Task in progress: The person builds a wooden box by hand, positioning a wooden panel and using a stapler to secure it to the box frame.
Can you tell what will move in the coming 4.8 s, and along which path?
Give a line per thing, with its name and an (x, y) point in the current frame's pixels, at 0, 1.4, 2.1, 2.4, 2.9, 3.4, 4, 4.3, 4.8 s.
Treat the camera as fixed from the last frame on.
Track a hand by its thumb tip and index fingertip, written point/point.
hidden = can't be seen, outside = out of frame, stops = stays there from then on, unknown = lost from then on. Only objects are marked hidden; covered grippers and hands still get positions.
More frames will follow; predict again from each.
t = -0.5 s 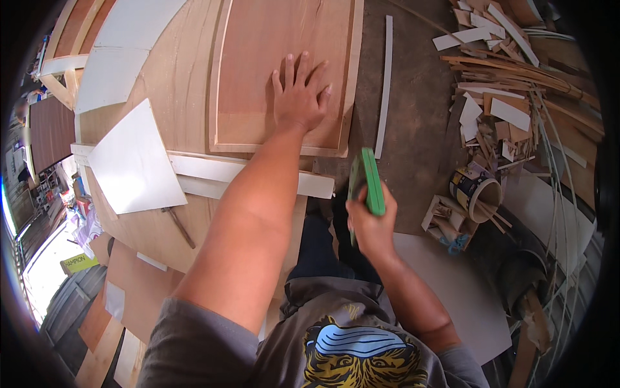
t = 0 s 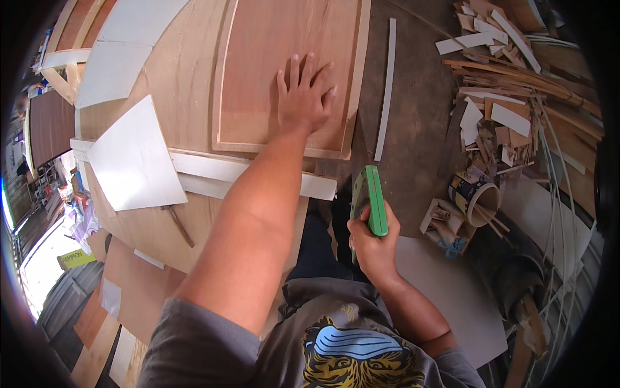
hand saw with green handle: (369, 194) (371, 200) (360, 196) (365, 195) (361, 188) (363, 208) (367, 206) (380, 204) (418, 201)
right hand: (349, 217)/(361, 216) (351, 225)/(362, 224) (343, 226)/(353, 224) (346, 222)/(356, 220) (340, 218)/(351, 215) (342, 228)/(354, 226) (349, 228)/(360, 226) (361, 226)/(374, 225) (394, 218)/(406, 218)

